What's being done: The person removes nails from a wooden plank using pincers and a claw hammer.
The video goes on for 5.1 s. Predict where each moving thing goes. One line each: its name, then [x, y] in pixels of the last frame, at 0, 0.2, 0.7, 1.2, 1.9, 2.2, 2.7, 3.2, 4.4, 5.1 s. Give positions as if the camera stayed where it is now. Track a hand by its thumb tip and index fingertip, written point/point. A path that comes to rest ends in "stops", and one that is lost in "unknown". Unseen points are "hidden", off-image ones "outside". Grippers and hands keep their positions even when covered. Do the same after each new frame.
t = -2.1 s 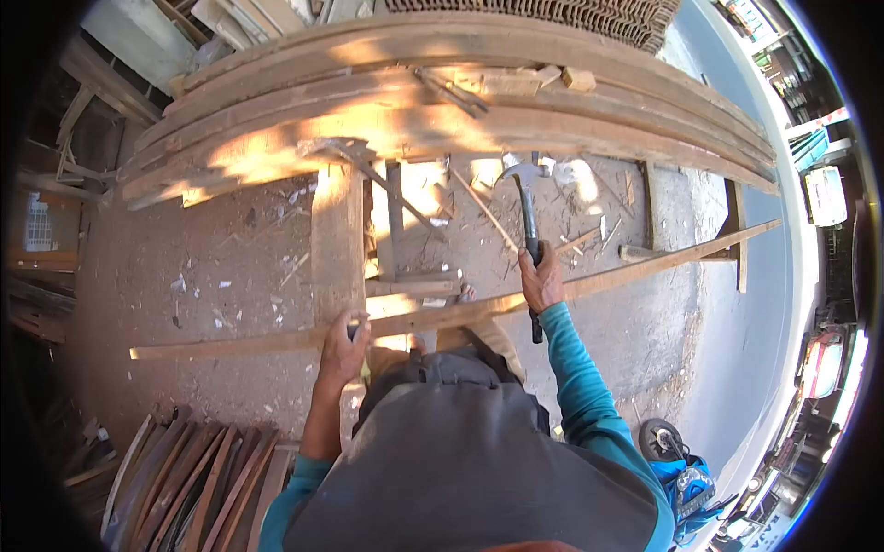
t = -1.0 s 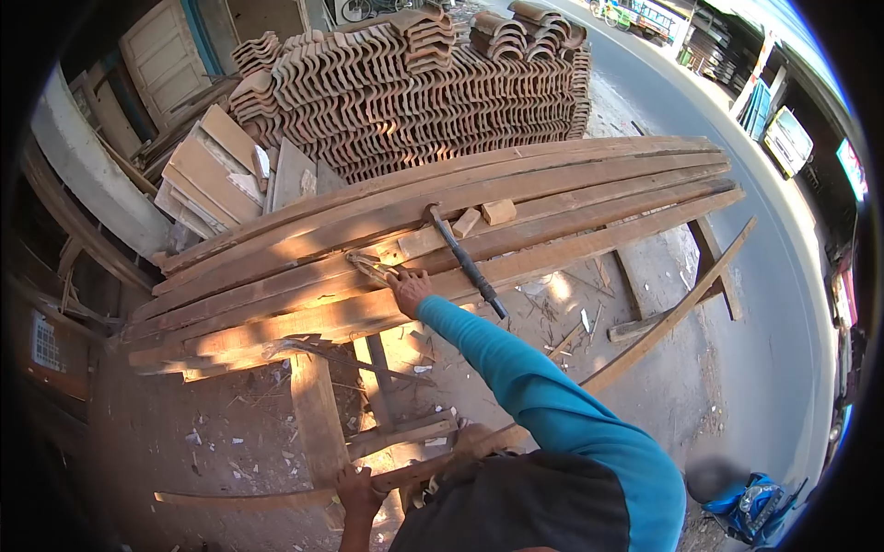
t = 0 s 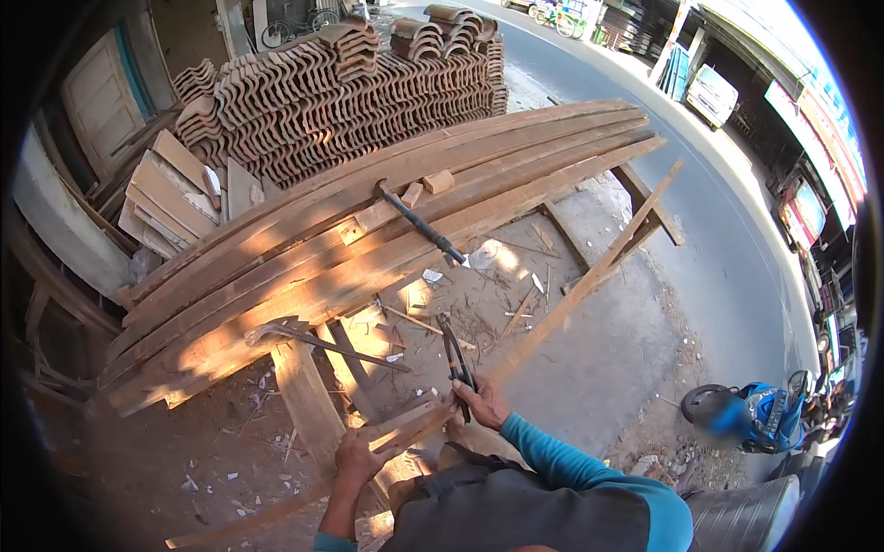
long narrow wooden plank: [463, 402] [453, 408] [467, 393] [452, 400] [430, 397] [419, 404] [414, 409] [421, 401] [418, 408] [424, 401]
dark metal pincers: [454, 357] [490, 382] [522, 407] [509, 426] [455, 450] [433, 454] [436, 452] [437, 446] [438, 448] [448, 427]
left hand: [399, 457]/[370, 437] [372, 441]/[365, 436] [376, 474]/[359, 452] [377, 472]/[364, 447] [381, 451]/[366, 424] [379, 450]/[366, 427] [377, 451]/[363, 428] [377, 449]/[362, 426] [368, 438]/[364, 429] [372, 443]/[364, 427]
right hand: [455, 383]/[453, 391] [485, 404]/[481, 408] [518, 432]/[511, 422] [514, 444]/[506, 435] [468, 472]/[460, 462] [447, 476]/[438, 466] [446, 470]/[437, 459] [445, 462]/[451, 472] [448, 468]/[453, 474] [465, 433]/[480, 438]

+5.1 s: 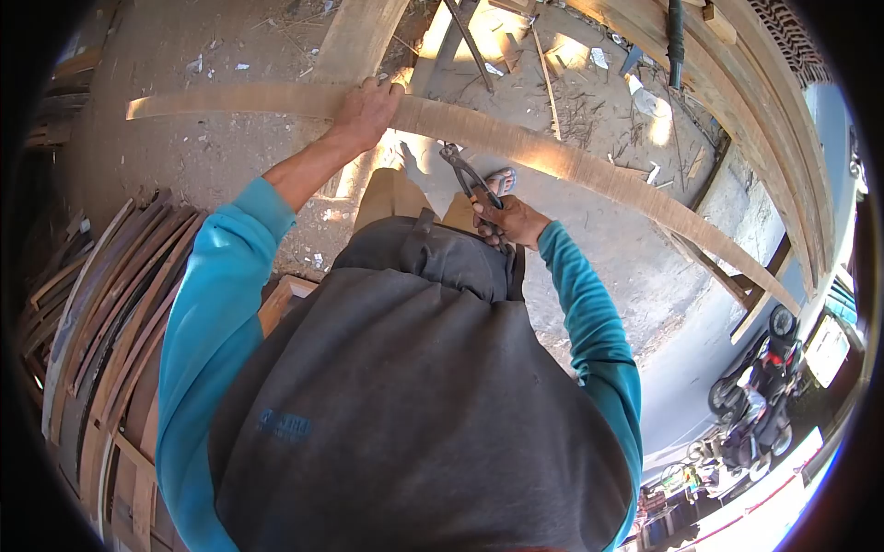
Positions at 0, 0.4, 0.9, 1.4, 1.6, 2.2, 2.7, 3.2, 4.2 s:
long narrow wooden plank: [477, 130] [468, 130] [472, 128] [462, 127] [476, 131] [524, 145] [464, 124] [556, 162] [556, 162]
dark metal pincers: [470, 181] [452, 184] [465, 185] [470, 216] [493, 270] [605, 208] [599, 185] [613, 170] [608, 168]
punch tool with yellow and grey handle: hidden hidden hidden hidden hidden hidden hidden [417, 131] outside
left hand: [382, 117]/[392, 95] [383, 108]/[391, 96] [384, 109]/[393, 98] [384, 109]/[392, 99] [389, 116]/[398, 100] [383, 111]/[393, 97] [381, 114]/[391, 98] [459, 107]/[439, 79] outside
right hand: [475, 205]/[480, 223] [446, 211]/[439, 214] [464, 212]/[476, 213] [466, 237]/[474, 239] [479, 287]/[482, 297] [595, 232]/[595, 200] [592, 198]/[579, 193] [607, 180]/[589, 178] [601, 178]/[589, 181]

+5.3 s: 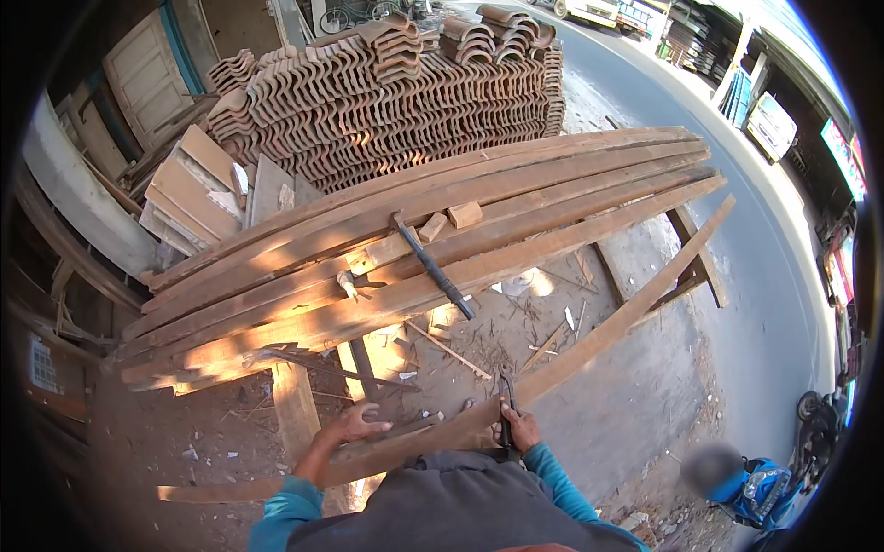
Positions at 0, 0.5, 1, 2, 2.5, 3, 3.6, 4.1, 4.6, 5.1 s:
long narrow wooden plank: [477, 418] [461, 428] [521, 394] [451, 421] [414, 431] [426, 452] [471, 417] [469, 413] [428, 427] [426, 428]
dark metal pincers: [506, 404] [500, 410] [522, 395] [548, 385] [502, 433] [492, 433] [515, 427] [505, 415] [412, 298] [397, 293]
left hand: [389, 427]/[375, 405] [383, 482]/[389, 457] [403, 464]/[393, 444] [445, 436]/[435, 398] [372, 462]/[362, 432] [380, 476]/[367, 459] [377, 461]/[369, 441] [379, 455]/[370, 434] stops
right hand: [502, 407]/[500, 419] [495, 420]/[492, 431] [525, 406]/[521, 413] [541, 396]/[538, 402] [494, 447]/[494, 450] [483, 457]/[487, 462] [509, 449]/[509, 456] [497, 433]/[501, 443] [419, 324]/[420, 306] [431, 276]/[437, 258]

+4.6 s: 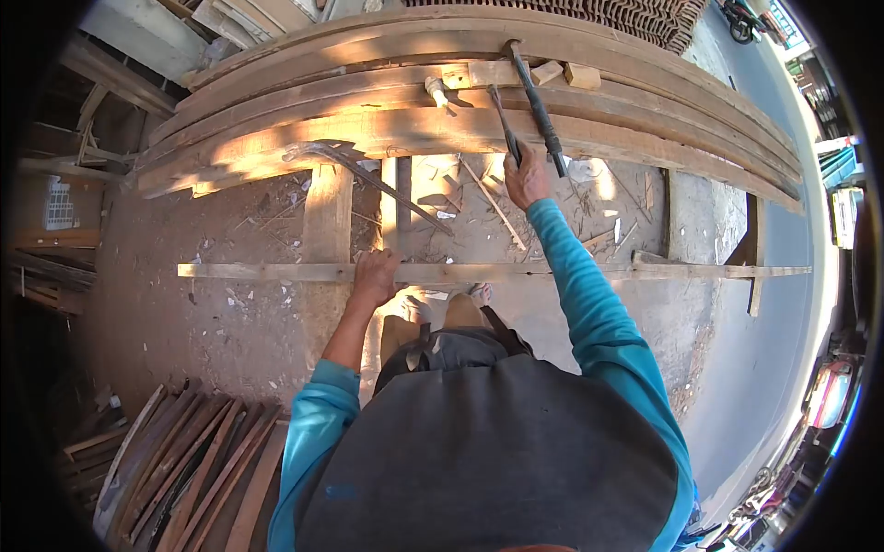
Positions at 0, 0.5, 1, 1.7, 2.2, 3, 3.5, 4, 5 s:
long narrow wooden plank: [470, 273] [466, 277] [500, 274] [465, 266] stops
claw hammer with black handle: [536, 106] [533, 97] [608, 178] [552, 357] [577, 327] [572, 325] [553, 323] [487, 337] [532, 361]
dark metal pincers: [507, 128] [491, 118] [491, 118] [491, 118] [491, 118] [491, 118] [491, 118] [491, 118] hidden
punch tool with yellow and grey handle: [438, 92] [438, 92] [438, 92] [434, 90] [434, 90] [442, 126] [438, 297] [456, 325] [408, 253]
left hand: [406, 286]/[400, 260] [406, 283]/[404, 259] [418, 281]/[409, 253] [440, 102]/[428, 88] [432, 103]/[444, 93] [439, 110]/[435, 109] [418, 263]/[428, 272] [439, 299]/[454, 300] [424, 261]/[420, 241]
right hand: [508, 156]/[515, 139] [531, 116]/[542, 102] [607, 178]/[597, 181] [547, 362]/[549, 368] [571, 328]/[573, 337] [564, 324]/[569, 334] [536, 323]/[541, 336] [461, 352]/[486, 348] [510, 363]/[516, 355]

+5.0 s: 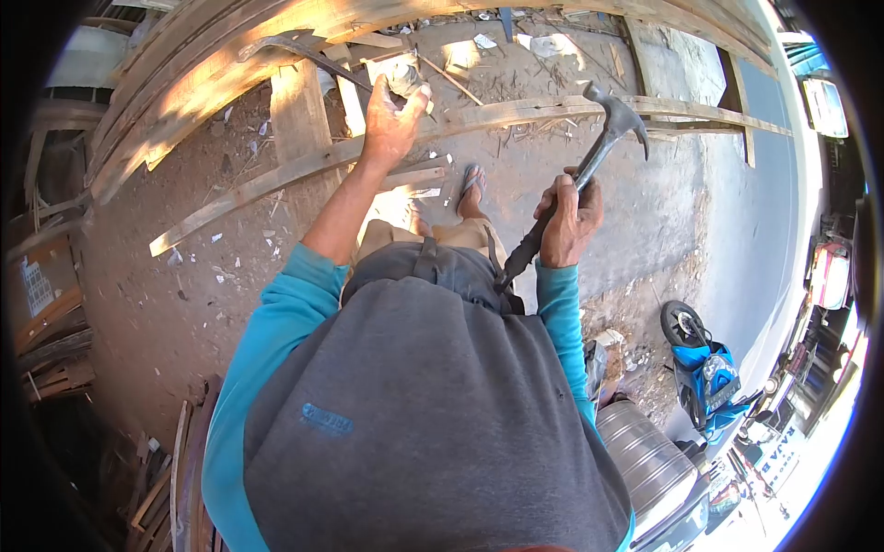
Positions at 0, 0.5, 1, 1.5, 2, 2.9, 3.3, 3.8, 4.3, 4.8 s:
claw hammer with black handle: [583, 172] [583, 202] [572, 177] [575, 171] [546, 151] [522, 143] [555, 174] [516, 205] [525, 187] [613, 218]
punch tool with yellow and grey handle: [407, 88] [417, 78] [397, 64] [423, 72] [428, 71] [430, 89] [447, 162] [466, 126] [470, 112] [467, 110]
left hand: [430, 90]/[418, 76] [444, 82]/[424, 72] [422, 71]/[412, 69] [453, 78]/[433, 66] [459, 78]/[436, 63] [455, 111]/[444, 84] [448, 173]/[464, 151] [464, 146]/[475, 119] [472, 136]/[475, 103] [466, 130]/[471, 101]
right hand: [563, 175]/[562, 172] [563, 213]/[556, 212] [550, 194]/[544, 196] [549, 180]/[549, 186] [524, 163]/[530, 159] [502, 159]/[511, 150] [520, 179]/[525, 178] [503, 223]/[519, 221] [512, 200]/[524, 207] [559, 188]/[562, 194]

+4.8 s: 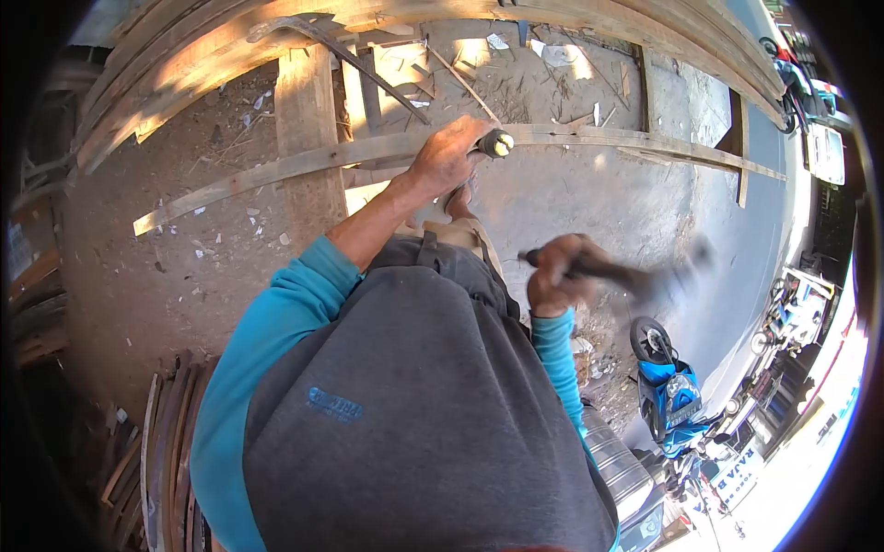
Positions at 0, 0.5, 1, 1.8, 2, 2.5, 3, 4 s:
claw hammer with black handle: [615, 272] [531, 216] [526, 206] [508, 223] [624, 241] [558, 225] [501, 216] [569, 276]
punch tool with yellow and grey handle: [495, 144] [489, 142] [442, 170] [491, 153] [490, 152] [488, 150] [483, 142] [484, 120]
left hand: [482, 153]/[494, 127] [507, 157]/[501, 145] [462, 179]/[451, 155] [501, 169]/[500, 149] [500, 168]/[496, 146] [496, 162]/[495, 144] [495, 153]/[493, 149] [511, 124]/[500, 118]
right hand: [570, 236]/[570, 240] [515, 223]/[521, 236] [512, 217]/[515, 231] [506, 237]/[518, 240] [570, 240]/[568, 249] [533, 237]/[548, 249] [492, 251]/[508, 250] [556, 276]/[553, 286]

